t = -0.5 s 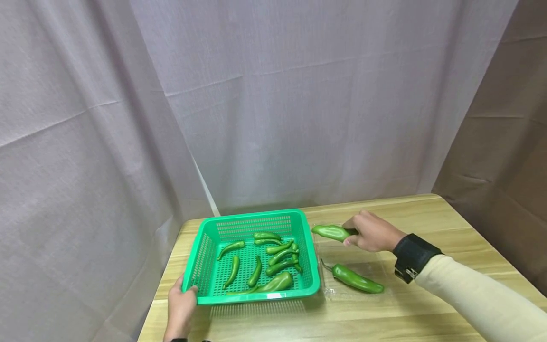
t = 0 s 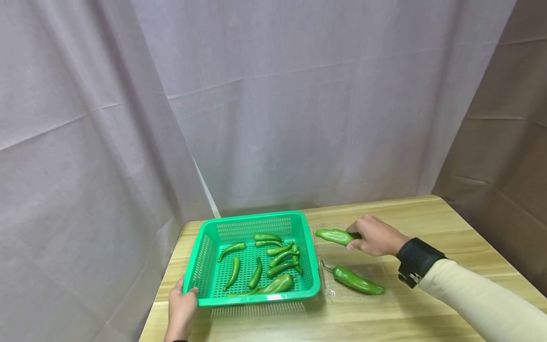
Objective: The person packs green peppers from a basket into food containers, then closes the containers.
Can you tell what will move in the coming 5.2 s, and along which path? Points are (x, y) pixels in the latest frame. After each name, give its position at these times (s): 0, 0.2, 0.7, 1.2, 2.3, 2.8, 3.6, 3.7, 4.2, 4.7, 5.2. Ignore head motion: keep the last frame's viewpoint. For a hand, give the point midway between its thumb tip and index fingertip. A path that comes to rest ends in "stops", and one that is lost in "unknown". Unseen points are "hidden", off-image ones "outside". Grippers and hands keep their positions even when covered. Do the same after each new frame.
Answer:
large plump light-green pepper: (338, 237) (339, 238) (341, 244) (343, 248) (345, 257) (347, 261) stops
right hand: (356, 246) (355, 247) (357, 253) (358, 256) (361, 267) (362, 269) stops

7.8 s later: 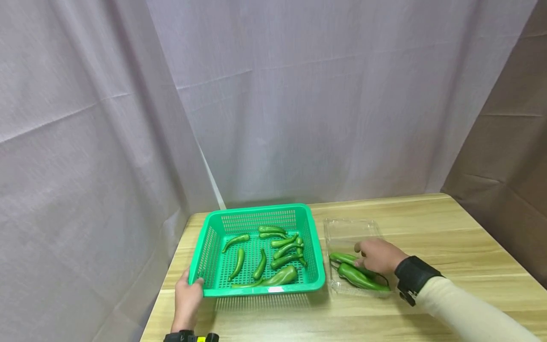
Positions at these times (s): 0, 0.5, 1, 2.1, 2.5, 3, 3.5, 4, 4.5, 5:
small slender green pepper: (286, 259) (286, 259) (286, 259) hidden hidden hidden (253, 261) (246, 254) (254, 259) (258, 246)
right hand: (362, 259) (329, 226) (300, 227) (267, 272) (274, 276) (272, 269) (262, 260) (260, 251) (266, 256) (277, 245)

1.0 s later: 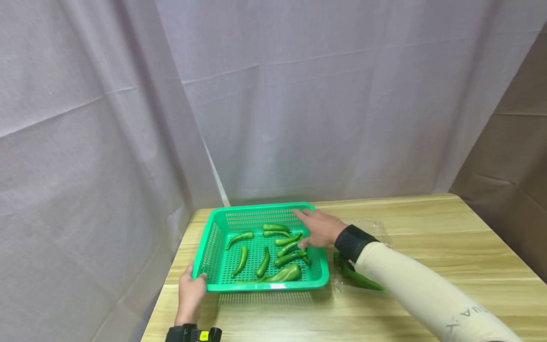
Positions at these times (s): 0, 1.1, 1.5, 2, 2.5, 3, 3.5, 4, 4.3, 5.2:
small slender green pepper: (289, 257) hidden hidden hidden (256, 259) (249, 252) (257, 258) (262, 245) (279, 227) (341, 214)
right hand: (305, 226) (270, 271) (277, 275) (276, 267) (266, 258) (263, 250) (270, 254) (282, 244) (299, 228) (360, 219)

